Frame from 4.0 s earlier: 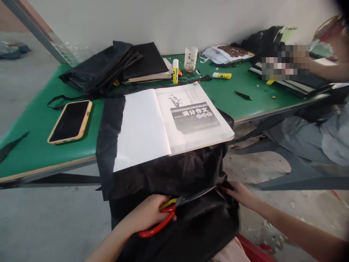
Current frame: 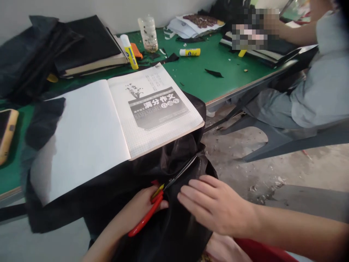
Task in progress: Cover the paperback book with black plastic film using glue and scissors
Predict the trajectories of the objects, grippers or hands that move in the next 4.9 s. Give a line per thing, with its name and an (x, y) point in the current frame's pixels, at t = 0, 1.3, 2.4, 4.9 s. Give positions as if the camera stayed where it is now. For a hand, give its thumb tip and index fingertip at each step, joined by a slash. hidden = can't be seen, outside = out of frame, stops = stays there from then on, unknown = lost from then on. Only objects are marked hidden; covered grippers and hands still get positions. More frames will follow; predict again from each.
red and yellow handled scissors: hidden (166, 208) (167, 205) (105, 234)
large black plastic film sheet: (131, 189) (135, 190) (135, 188) outside
right hand: (190, 210)/(177, 197) (195, 260)/(199, 256) outside unknown

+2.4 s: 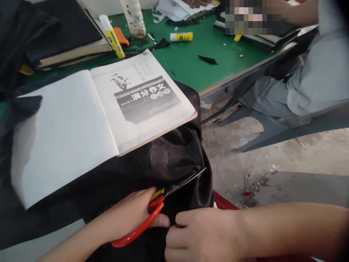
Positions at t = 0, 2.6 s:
red and yellow handled scissors: (161, 198) (82, 237)
large black plastic film sheet: (125, 183) outside
left hand: (165, 219)/(157, 208) outside/(87, 219)

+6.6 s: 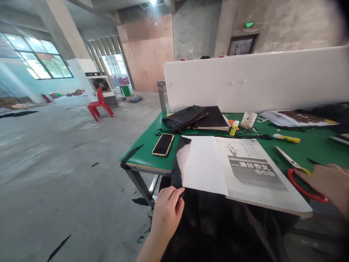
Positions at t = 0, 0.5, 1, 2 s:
paperback book: (225, 167) (225, 167) (224, 168) (255, 164)
large black plastic film sheet: (218, 220) (203, 227) (197, 229) (253, 192)
left hand: (178, 197)/(185, 189) (172, 206)/(178, 201) (163, 178)/(174, 176) (232, 207)/(236, 188)

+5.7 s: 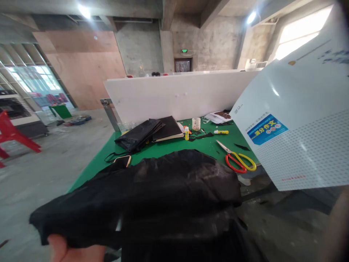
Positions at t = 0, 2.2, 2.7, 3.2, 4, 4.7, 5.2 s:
paperback book: hidden hidden hidden (231, 130) (171, 183) (171, 184) (176, 181)
large black plastic film sheet: hidden (181, 196) (178, 202) (172, 212) (160, 232) (173, 221) (173, 221)

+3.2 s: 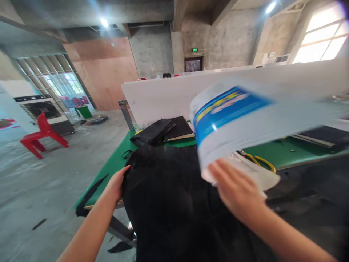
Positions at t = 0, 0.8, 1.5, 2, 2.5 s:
paperback book: (248, 131) (183, 181) (183, 182) (188, 180) (201, 174)
large black plastic film sheet: (186, 209) (175, 225) (190, 216) stops
right hand: (227, 179)/(211, 164) (200, 219)/(189, 186) (221, 172)/(223, 164) (216, 164)/(221, 160) (224, 153)/(227, 146)

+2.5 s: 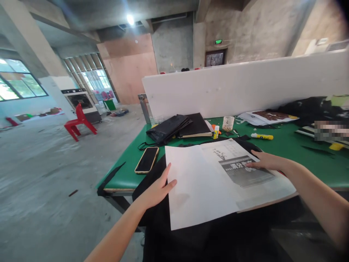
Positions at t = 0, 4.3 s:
paperback book: (219, 179) (229, 180)
large black plastic film sheet: (213, 234) (175, 197)
left hand: (174, 181)/(170, 166) (125, 144)/(133, 145)
right hand: (249, 159)/(253, 151) (227, 213)/(201, 195)

